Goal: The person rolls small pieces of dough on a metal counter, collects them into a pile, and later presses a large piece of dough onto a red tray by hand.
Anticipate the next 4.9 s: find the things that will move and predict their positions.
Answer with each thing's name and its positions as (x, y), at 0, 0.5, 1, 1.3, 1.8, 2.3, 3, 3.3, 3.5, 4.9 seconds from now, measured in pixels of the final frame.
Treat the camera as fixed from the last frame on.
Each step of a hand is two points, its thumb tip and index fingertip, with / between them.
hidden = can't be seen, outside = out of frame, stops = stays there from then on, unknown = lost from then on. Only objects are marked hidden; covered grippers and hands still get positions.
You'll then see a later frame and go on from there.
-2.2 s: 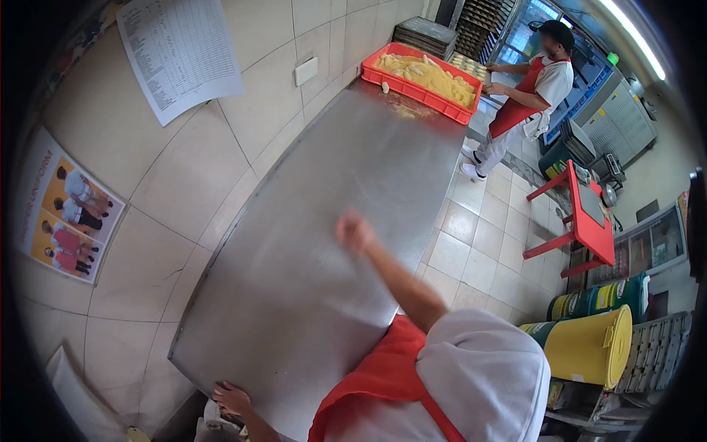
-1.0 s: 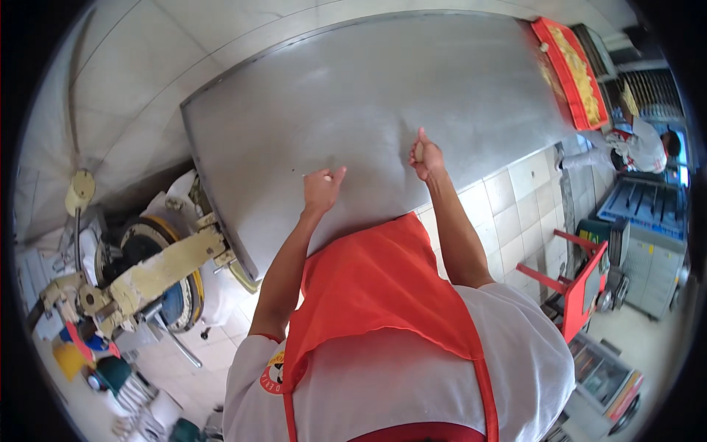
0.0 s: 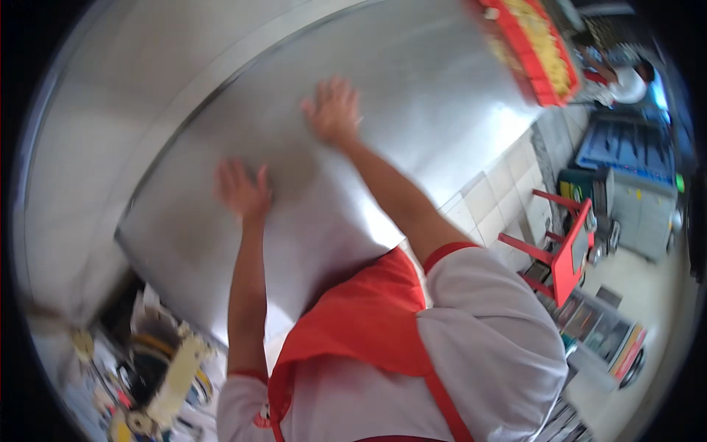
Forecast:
small dough piece: (331, 234) (384, 206) hidden hidden hidden hidden hidden hidden hidden hidden
left hand: (268, 169)/(238, 159) (387, 219)/(373, 202) (303, 333)/(291, 330) (334, 394)/(328, 393) (376, 376)/(382, 373) (287, 396)/(289, 393) (218, 412)/(221, 411) (208, 420)/(212, 418) (158, 415)/(159, 413) (110, 420)/(108, 417)
right hand: (309, 106)/(329, 83) (382, 200)/(370, 202) (445, 85)/(428, 80) (319, 402)/(315, 400) (303, 390)/(305, 387) (242, 388)/(239, 386) (177, 415)/(174, 411) (146, 416)/(143, 412) (125, 407)/(125, 404) (108, 414)/(104, 410)

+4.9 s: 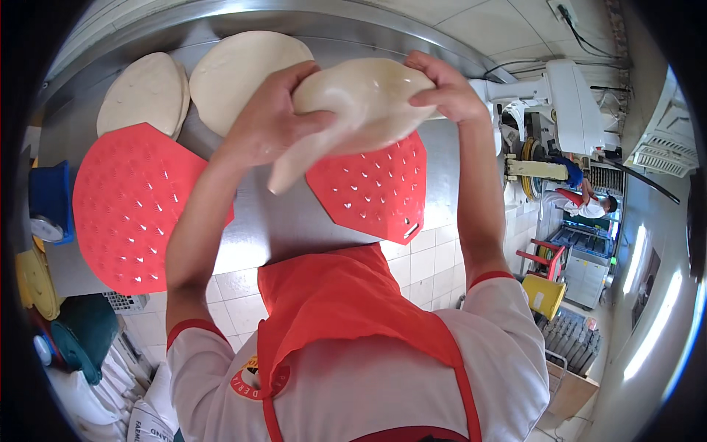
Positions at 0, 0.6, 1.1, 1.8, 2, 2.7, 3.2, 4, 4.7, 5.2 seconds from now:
red plastic tray with handle: (370, 182) (370, 182) (387, 174) (385, 190) (381, 194) (386, 200) (384, 201) (375, 199) stops
large flat dough round: (356, 108) (369, 171) (372, 167) (381, 176) (377, 176) (387, 180) (388, 178) (382, 185) stops
left hand: (330, 115)/(323, 95) (366, 147)/(337, 127) (359, 134)/(342, 125) (377, 143)/(361, 127) (363, 147)/(343, 138) (366, 168)/(350, 164) (370, 192)/(340, 199) (328, 234)/(305, 248) (307, 195)/(283, 201) (347, 182)/(329, 184)
right hand: (407, 99)/(401, 77) (373, 172)/(379, 150) (379, 177)/(372, 146) (386, 185)/(390, 153) (382, 181)/(372, 144) (387, 196)/(384, 160) (376, 174)/(354, 153) (432, 113)/(433, 112) (395, 191)/(393, 169) (383, 182)/(359, 157)

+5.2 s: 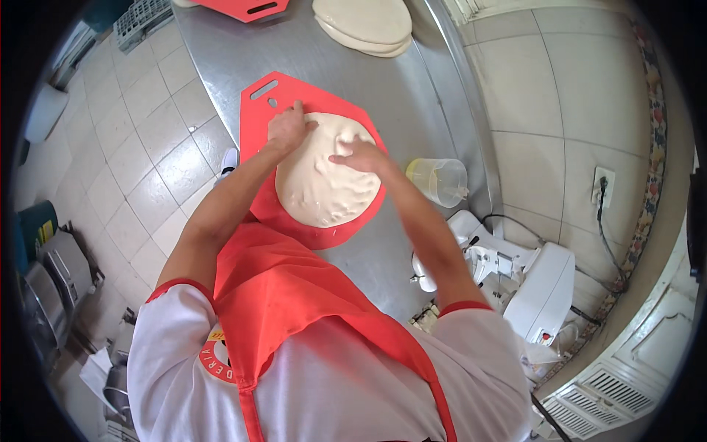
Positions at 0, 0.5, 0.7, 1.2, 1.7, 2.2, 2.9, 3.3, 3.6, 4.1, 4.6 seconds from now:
red plastic tray with handle: (314, 161) (314, 163) (314, 154) (312, 149) (304, 137) (298, 142) (296, 131) (298, 130) (295, 120) (290, 120) (280, 116)
large flat dough round: (328, 170) (333, 173) (322, 170) (316, 162) (311, 142) (290, 151) (294, 136) (293, 133) (294, 119) (290, 116) (282, 109)
left hand: (311, 126)/(300, 110) (309, 155)/(286, 129) (323, 135)/(317, 110) (324, 112)/(313, 91) (302, 156)/(300, 123) (323, 109)/(333, 92) (286, 94)/(287, 69) (274, 149)/(272, 109) (314, 80)/(312, 51) (319, 70)/(317, 48) (286, 108)/(284, 76)
right hand: (329, 165)/(337, 137) (339, 208)/(357, 192) (301, 217)/(321, 194) (307, 164)/(329, 126) (316, 126)/(332, 99) (274, 147)/(305, 117) (296, 133)/(306, 100) (300, 101)/(307, 88) (294, 148)/(314, 134) (285, 115)/(322, 84) (297, 117)/(312, 94)

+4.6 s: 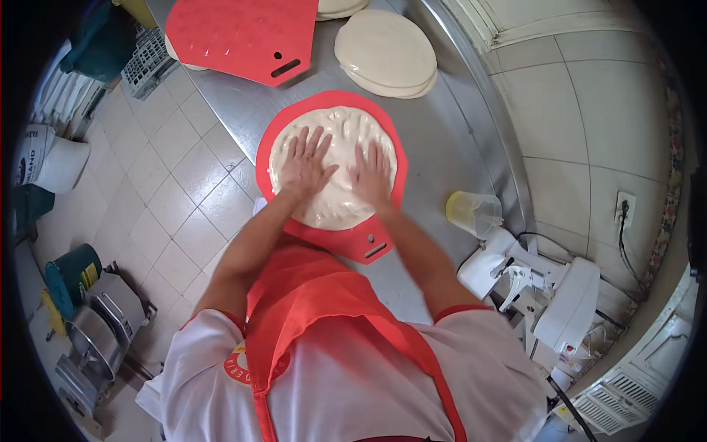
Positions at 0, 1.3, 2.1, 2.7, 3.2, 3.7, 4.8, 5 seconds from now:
red plastic tray with handle: (331, 173) (348, 171) (345, 167) (347, 172) (350, 168) (357, 169) (371, 179) (372, 178)
large flat dough round: (333, 167) (347, 164) (352, 162) (347, 164) (352, 159) (357, 161) (367, 163) (374, 167)
left hand: (336, 166)/(329, 134) (366, 198)/(375, 170) (345, 239)/(356, 206) (284, 153)/(280, 132) (295, 148)/(295, 124) (351, 161)/(365, 123) (389, 197)/(404, 169) (380, 217)/(393, 181)
right hand: (347, 172)/(358, 146) (367, 250)/(355, 261) (369, 245)/(361, 260) (331, 204)/(329, 182) (311, 173)/(308, 159) (351, 244)/(372, 230) (347, 252)/(362, 232) (349, 251)/(363, 231)

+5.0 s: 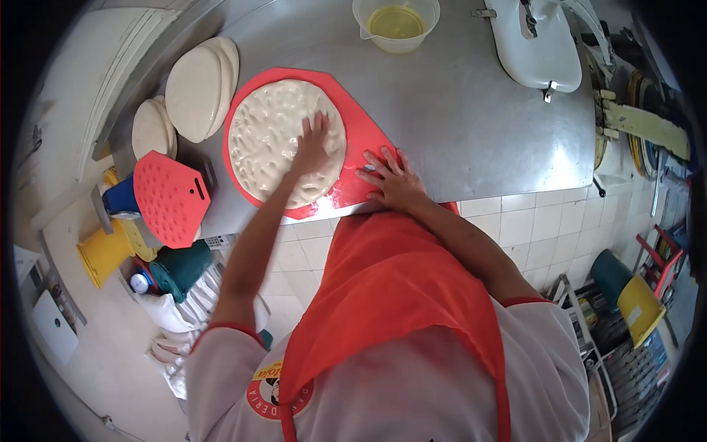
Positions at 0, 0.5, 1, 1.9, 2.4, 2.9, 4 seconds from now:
red plastic tray with handle: (300, 144) (296, 148) (302, 144) (335, 157) (412, 184) (565, 208) (601, 138)
large flat dough round: (286, 143) (286, 147) (288, 147) (324, 151) (402, 178) (564, 202) hidden
left hand: (348, 148)/(320, 113) (348, 203)/(320, 175) (314, 177)/(292, 134) (287, 138)/(286, 119) (330, 197)/(348, 183) (530, 187)/(530, 182) (485, 225)/(480, 222)
right hand: (369, 196)/(359, 170) (368, 192)/(356, 167) (379, 176)/(377, 152) (422, 203)/(432, 185) (481, 214)/(478, 211) (587, 245)/(578, 245) (625, 167)/(617, 168)

